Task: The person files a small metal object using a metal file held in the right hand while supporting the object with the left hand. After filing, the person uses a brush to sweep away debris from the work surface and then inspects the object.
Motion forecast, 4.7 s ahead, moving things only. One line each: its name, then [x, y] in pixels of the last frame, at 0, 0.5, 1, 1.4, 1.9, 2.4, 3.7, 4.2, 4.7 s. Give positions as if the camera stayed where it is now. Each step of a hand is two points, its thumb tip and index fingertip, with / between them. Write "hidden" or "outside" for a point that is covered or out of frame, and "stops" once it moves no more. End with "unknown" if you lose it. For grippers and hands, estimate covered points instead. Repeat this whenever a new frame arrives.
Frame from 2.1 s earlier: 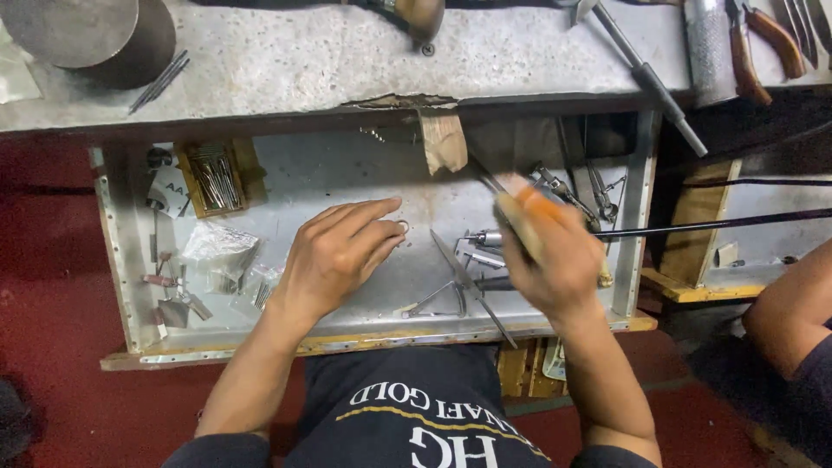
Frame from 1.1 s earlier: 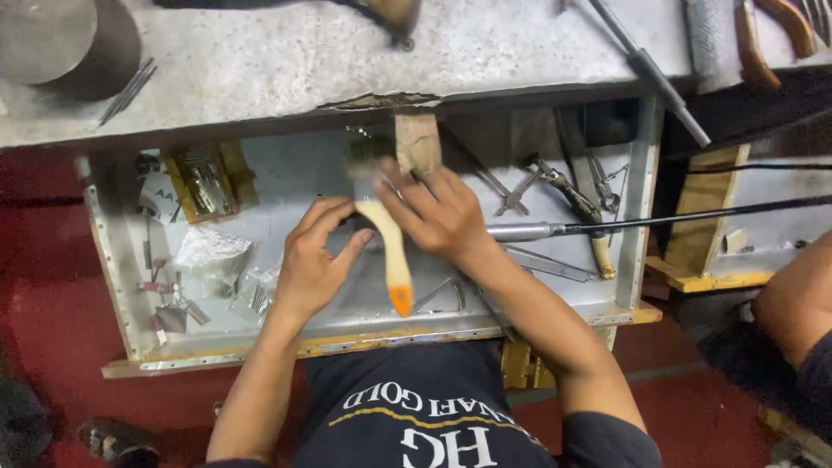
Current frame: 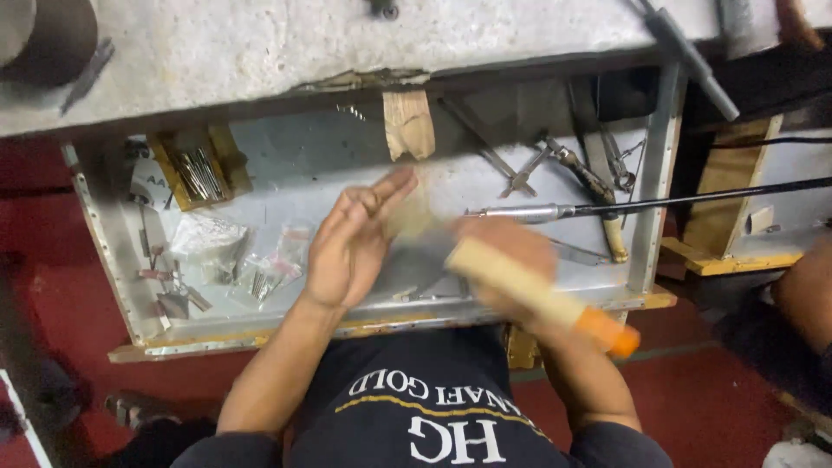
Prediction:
paintbrush with orange-tipped wooden handle: [484, 263] [493, 241] [500, 284] [525, 219] [436, 300] [535, 226] stops
small gold ring: [428, 242] [453, 312] [428, 274] [407, 243] [393, 165] [404, 259] [239, 209] [404, 230] [353, 221]
left hand: [361, 206]/[376, 210] [460, 325]/[449, 315] [443, 305]/[436, 298] [406, 247]/[418, 235] [356, 199]/[400, 161] [410, 397]/[401, 238] [250, 284]/[251, 172] [387, 189]/[383, 207] [278, 404]/[298, 345]
right hand: [464, 211]/[473, 208] [463, 258]/[467, 235] [466, 285]/[456, 267] [471, 242]/[494, 235] [445, 279]/[438, 259] [508, 268]/[552, 209] [433, 326]/[464, 220] outside/[451, 342] [373, 371]/[351, 305]

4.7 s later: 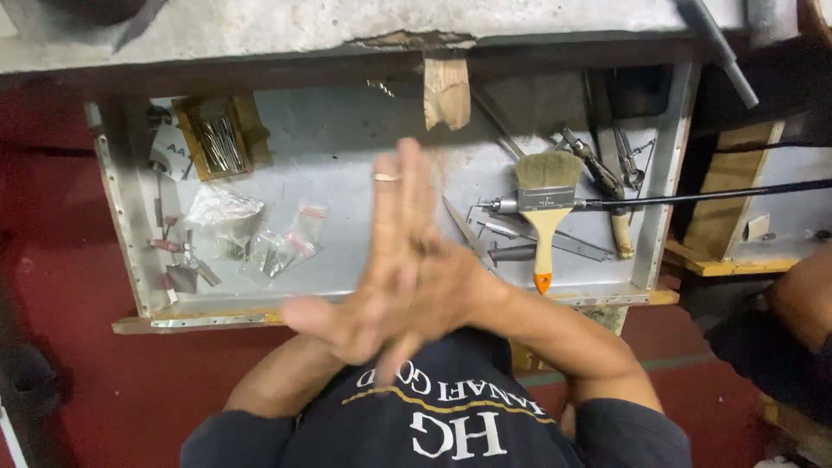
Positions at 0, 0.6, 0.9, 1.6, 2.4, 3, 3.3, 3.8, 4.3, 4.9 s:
small gold ring: [386, 178] [400, 156] [447, 231] [465, 245] [465, 236] [472, 248] [472, 250] [472, 254] [471, 254] [480, 256]
left hand: [299, 359]/[330, 293] [341, 209]/[403, 150] [449, 243]/[454, 230] [458, 249]/[451, 227] [475, 244]/[469, 242] [479, 257]/[454, 216] [478, 259]/[451, 217] [482, 264]/[451, 220] [480, 268]/[451, 223] [487, 264]/[481, 250]
right hand: [380, 347]/[367, 274] [408, 281]/[396, 233] [453, 266]/[443, 196] [476, 248]/[471, 243] [493, 247]/[493, 218] [484, 256]/[480, 237] [481, 259]/[478, 240] [484, 262]/[476, 243] [483, 266]/[471, 240] [486, 261]/[483, 250]

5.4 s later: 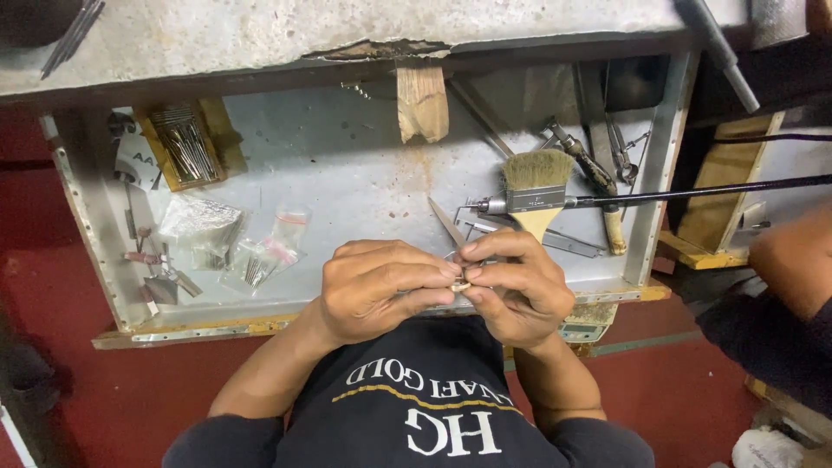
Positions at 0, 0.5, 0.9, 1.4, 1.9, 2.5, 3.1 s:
small gold ring: [460, 282] [462, 291] [470, 309] [469, 315] [467, 313] [466, 310] [468, 301]
left hand: [461, 290]/[455, 279] [474, 307]/[458, 288] [479, 328]/[442, 304] [481, 333]/[441, 316] [480, 330]/[441, 311] [480, 331]/[451, 310] [469, 313]/[462, 298]
right hand: [470, 284]/[471, 275] [474, 295]/[468, 274] [483, 316]/[476, 289] [482, 319]/[478, 292] [479, 321]/[474, 293] [479, 317]/[475, 289] [475, 305]/[479, 292]

